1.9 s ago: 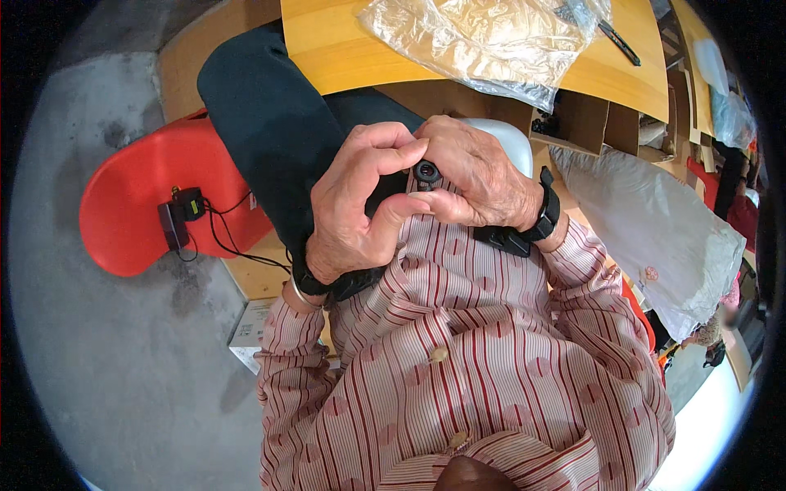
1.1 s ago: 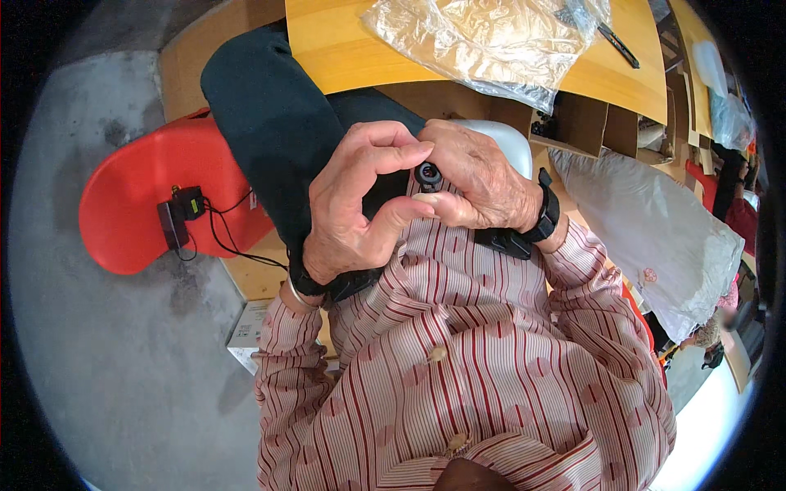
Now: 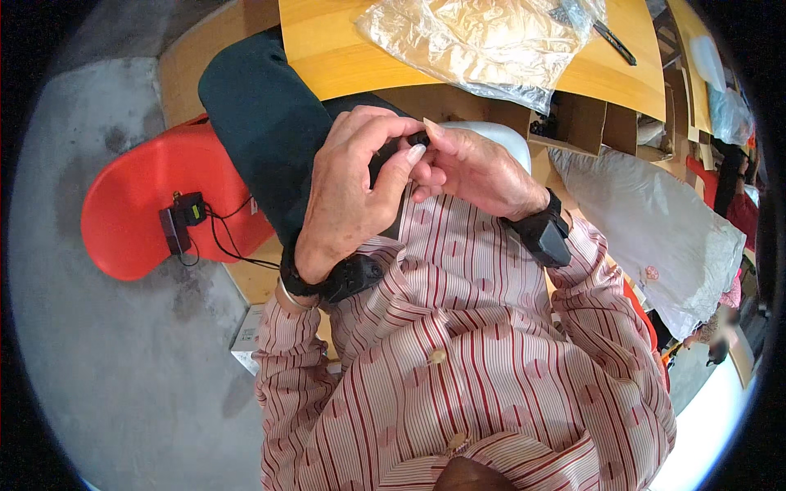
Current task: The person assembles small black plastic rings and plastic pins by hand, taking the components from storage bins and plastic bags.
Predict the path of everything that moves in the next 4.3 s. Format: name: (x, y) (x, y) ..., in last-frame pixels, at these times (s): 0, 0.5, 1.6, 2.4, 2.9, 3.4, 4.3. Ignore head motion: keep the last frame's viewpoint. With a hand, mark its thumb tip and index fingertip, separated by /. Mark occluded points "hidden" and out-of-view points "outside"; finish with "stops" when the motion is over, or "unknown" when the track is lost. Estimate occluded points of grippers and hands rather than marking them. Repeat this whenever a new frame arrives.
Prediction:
black plastic ring assembly: (419, 139) (421, 137) (443, 148) (430, 136) (432, 138) (446, 157) (451, 164)
left hand: (407, 152)/(411, 129) (410, 148)/(419, 123) (420, 155)/(435, 135) (423, 140)/(431, 126) (431, 152)/(436, 144) (442, 152)/(450, 152) (437, 149)/(445, 168)
right hand: (439, 117)/(411, 158) (440, 129)/(415, 163) (433, 170)/(423, 150) (453, 115)/(430, 162) (444, 137)/(430, 115) (450, 144)/(443, 137) (457, 158)/(456, 146)

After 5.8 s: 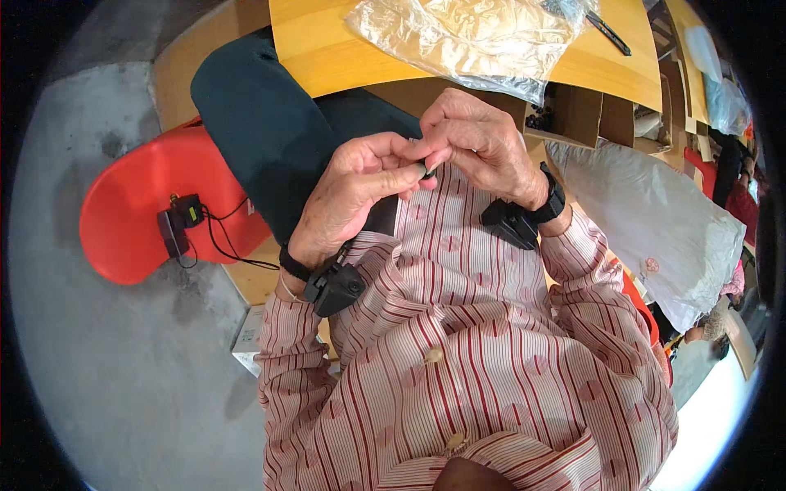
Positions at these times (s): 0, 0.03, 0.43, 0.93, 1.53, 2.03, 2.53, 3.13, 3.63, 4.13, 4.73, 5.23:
black plastic ring assembly: (426, 169) (426, 169) (401, 158) (385, 147) (417, 171) (418, 212) (425, 213) hidden hidden hidden hidden (437, 211)
left hand: (418, 169)/(430, 156) (419, 168)/(428, 156) (392, 162)/(399, 154) (379, 156)/(386, 145) (405, 177)/(413, 164) (413, 208)/(427, 197) (419, 216)/(429, 202) (417, 214)/(428, 204) (414, 208)/(425, 196) (412, 208)/(425, 195) (409, 216)/(422, 207) (408, 213)/(425, 201)
right hand: (432, 157)/(419, 148) (430, 158)/(419, 147) (423, 146)/(418, 124) (424, 175)/(425, 156) (433, 195)/(445, 181) (422, 230)/(443, 198) (421, 240)/(428, 217) (421, 237)/(418, 216) (420, 222)/(414, 207) (419, 224)/(418, 212) (411, 240)/(411, 220) (412, 232)/(418, 211)

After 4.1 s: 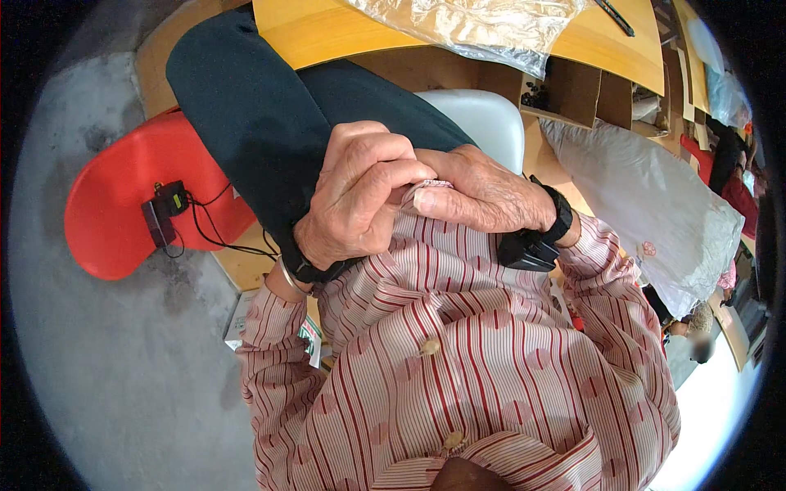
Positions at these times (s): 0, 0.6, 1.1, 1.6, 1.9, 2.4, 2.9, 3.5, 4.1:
black plastic ring assembly: hidden hidden (437, 189) (423, 185) (424, 189) (415, 193) (408, 185) (414, 181) (406, 171)
left hand: (404, 185)/(422, 168) (400, 195)/(417, 183) (399, 191)/(422, 175) (433, 235)/(426, 156) (431, 230)/(425, 165) (420, 223)/(415, 172) (409, 220)/(401, 152) (407, 173)/(403, 145) (397, 167)/(409, 147)
right hand: (415, 206)/(412, 189) (404, 226)/(403, 200) (405, 216)/(412, 189) (406, 225)/(402, 172) (408, 227)/(403, 173) (408, 224)/(396, 174) (404, 212)/(403, 167) (409, 211)/(426, 167) (417, 205)/(419, 137)

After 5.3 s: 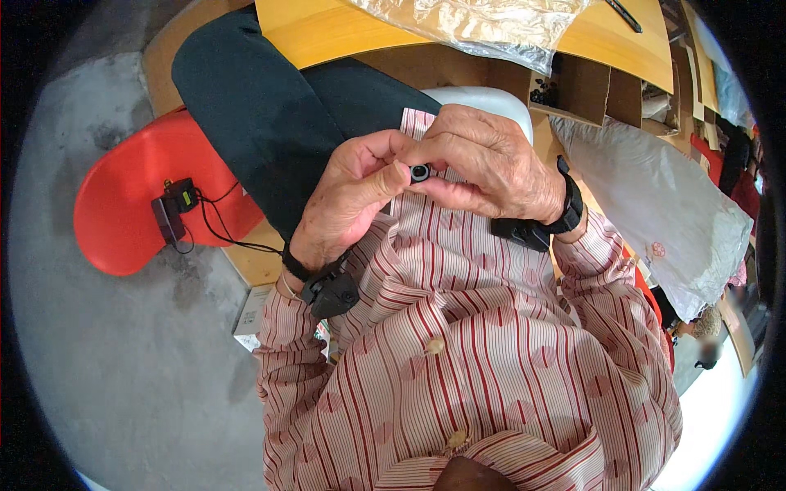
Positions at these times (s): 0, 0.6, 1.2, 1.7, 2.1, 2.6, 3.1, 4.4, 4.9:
black plastic ring assembly: (420, 172) (411, 120) (571, 90) hidden hidden hidden hidden hidden hidden
left hand: (400, 163)/(424, 159) (383, 97)/(419, 108) (534, 53)/(547, 83) unknown
right hand: (422, 193)/(415, 156) (429, 158)/(415, 104) (577, 118)/(570, 76) (679, 95)/(685, 89) unknown

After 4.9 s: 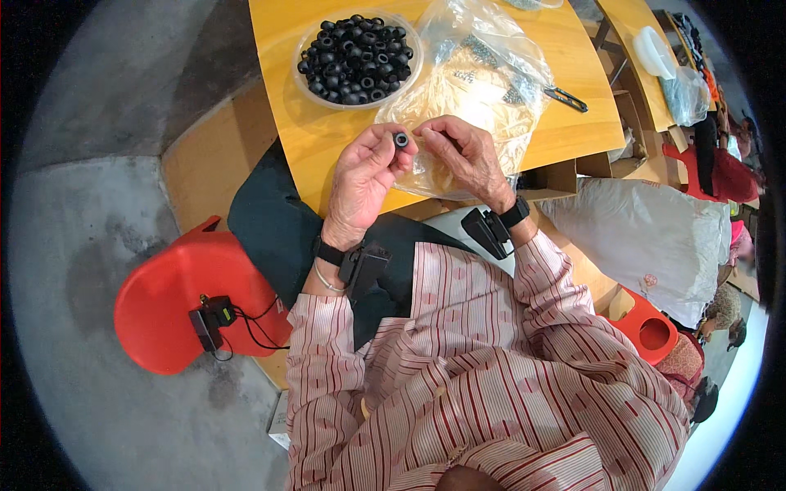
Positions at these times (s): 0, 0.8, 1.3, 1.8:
black plastic ring: (400, 140) (432, 141) (429, 139) (423, 142)
left hand: (386, 138)/(401, 132) (424, 142)/(432, 130) (422, 140)/(429, 128) (414, 143)/(424, 131)
right hand: (428, 139)/(424, 135) (458, 117)/(453, 114) (469, 73)/(471, 63) (467, 61)/(465, 74)

